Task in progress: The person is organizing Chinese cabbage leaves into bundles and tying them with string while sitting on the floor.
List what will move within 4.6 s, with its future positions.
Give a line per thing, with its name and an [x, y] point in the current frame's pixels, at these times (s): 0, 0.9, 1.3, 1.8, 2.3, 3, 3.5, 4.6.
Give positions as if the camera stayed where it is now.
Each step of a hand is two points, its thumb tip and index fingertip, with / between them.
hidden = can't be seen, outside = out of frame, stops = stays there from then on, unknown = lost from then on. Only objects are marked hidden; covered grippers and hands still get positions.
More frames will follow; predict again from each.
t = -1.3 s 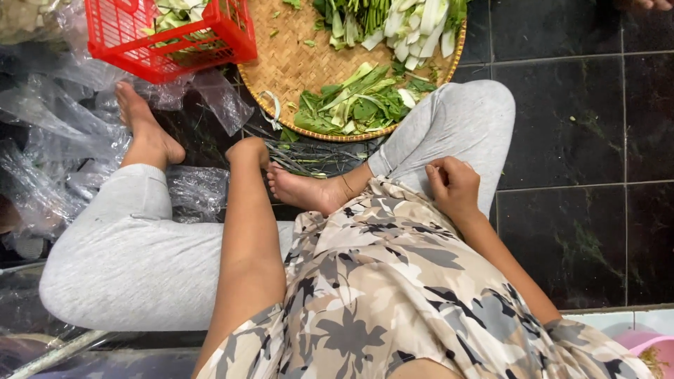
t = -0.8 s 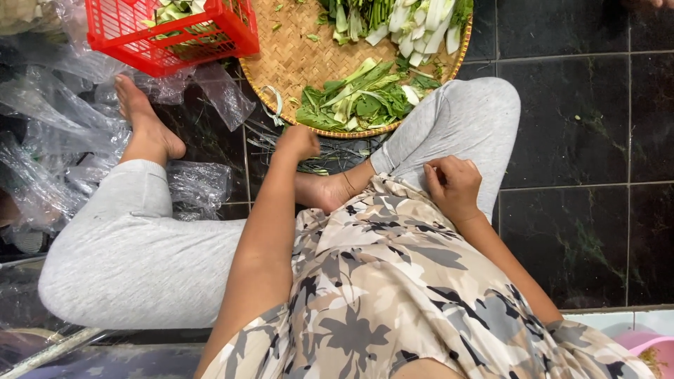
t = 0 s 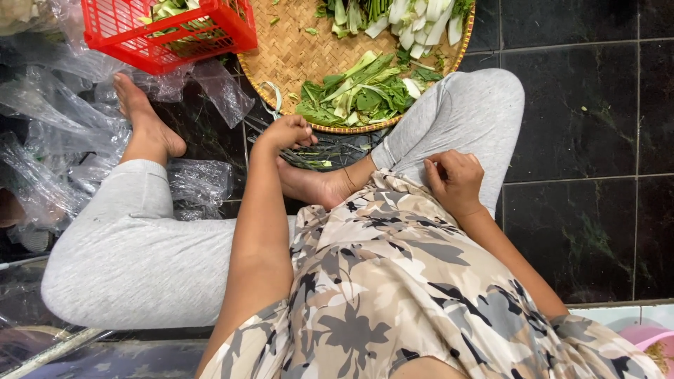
thin dark string: [263, 128] [430, 154] [456, 156] [466, 153] [451, 140] hidden hidden hidden
bunch of Chinese cabbage leaves: [437, 15] [437, 15] [437, 15] [437, 15] [437, 15] outside outside outside
left hand: [312, 132]/[309, 132] [418, 158]/[415, 155] [454, 168]/[448, 172] [434, 148]/[428, 159] [432, 141]/[423, 121] [461, 194]/[464, 161] [458, 194]/[474, 158] [454, 188]/[473, 149]
right hand: [426, 161]/[428, 162] [439, 155]/[441, 148] [461, 158]/[466, 151] [500, 161]/[501, 157] [535, 142]/[544, 130] outside outside outside

